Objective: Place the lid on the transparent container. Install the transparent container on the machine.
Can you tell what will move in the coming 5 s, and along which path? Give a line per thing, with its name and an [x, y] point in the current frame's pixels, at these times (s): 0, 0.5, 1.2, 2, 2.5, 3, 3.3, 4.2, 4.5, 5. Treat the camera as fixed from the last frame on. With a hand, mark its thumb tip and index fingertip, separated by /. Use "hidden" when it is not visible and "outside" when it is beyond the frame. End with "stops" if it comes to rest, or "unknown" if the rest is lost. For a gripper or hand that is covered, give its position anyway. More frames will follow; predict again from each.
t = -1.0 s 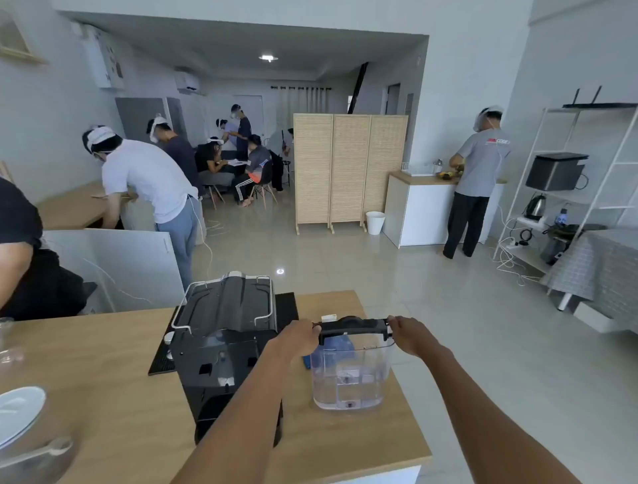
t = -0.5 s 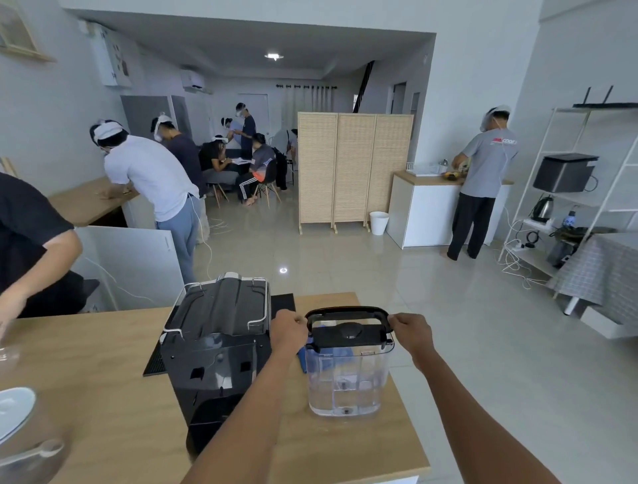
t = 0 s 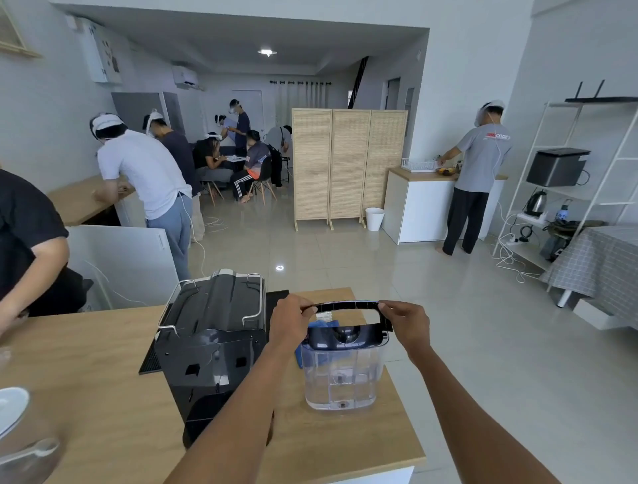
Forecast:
transparent water tank with black lid: [343, 363] [342, 366] [344, 363] [342, 363] [340, 358] [343, 357] [340, 363] [220, 392] [198, 395] [194, 394]
left hand: [314, 309]/[316, 316] [326, 322]/[318, 337] [328, 349]/[325, 331] [325, 358]/[315, 321] [325, 360]/[314, 320] [326, 358]/[316, 314] [325, 366]/[307, 314] [193, 396]/[176, 333] [163, 402]/[155, 340] [149, 397]/[149, 336]
right hand: [381, 305]/[379, 303] [374, 321]/[371, 316] [371, 349]/[371, 330] [369, 367]/[376, 318] [364, 370]/[371, 319] [367, 371]/[377, 314] [367, 375]/[376, 311] [257, 390]/[271, 320] [236, 394]/[251, 325] [234, 398]/[250, 331]

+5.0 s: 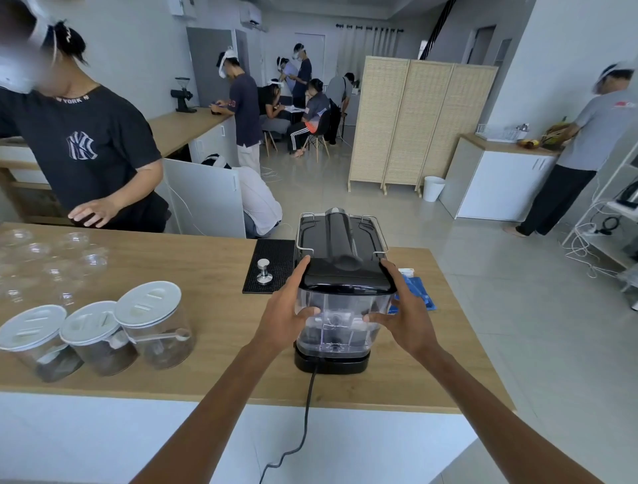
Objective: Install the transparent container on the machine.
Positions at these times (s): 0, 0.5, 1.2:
left hand: [322, 301]/[305, 252] [320, 297]/[298, 251] [319, 305]/[296, 265]

